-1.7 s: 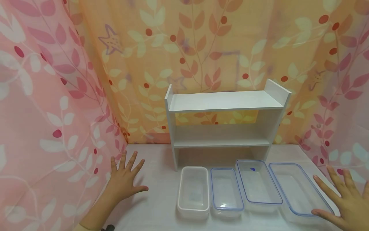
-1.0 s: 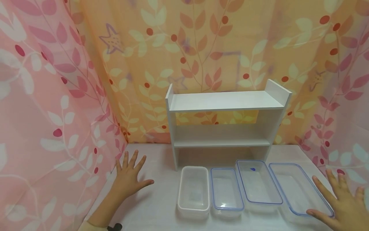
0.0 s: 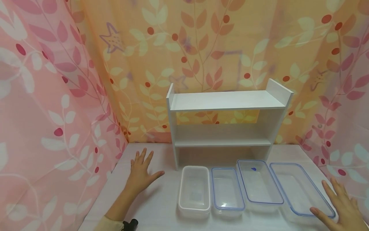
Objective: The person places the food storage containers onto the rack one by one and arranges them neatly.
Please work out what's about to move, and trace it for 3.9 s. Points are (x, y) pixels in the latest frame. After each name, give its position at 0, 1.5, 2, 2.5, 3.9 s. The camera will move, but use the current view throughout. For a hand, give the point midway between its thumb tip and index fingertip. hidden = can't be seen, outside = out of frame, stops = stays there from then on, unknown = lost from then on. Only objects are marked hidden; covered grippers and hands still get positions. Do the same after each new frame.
left hand: (157, 163) (171, 153) (175, 152) stops
right hand: (318, 195) (315, 202) unknown

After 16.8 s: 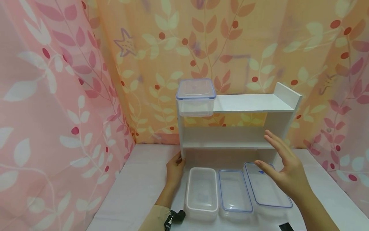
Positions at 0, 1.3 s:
right hand: (262, 152) (274, 176)

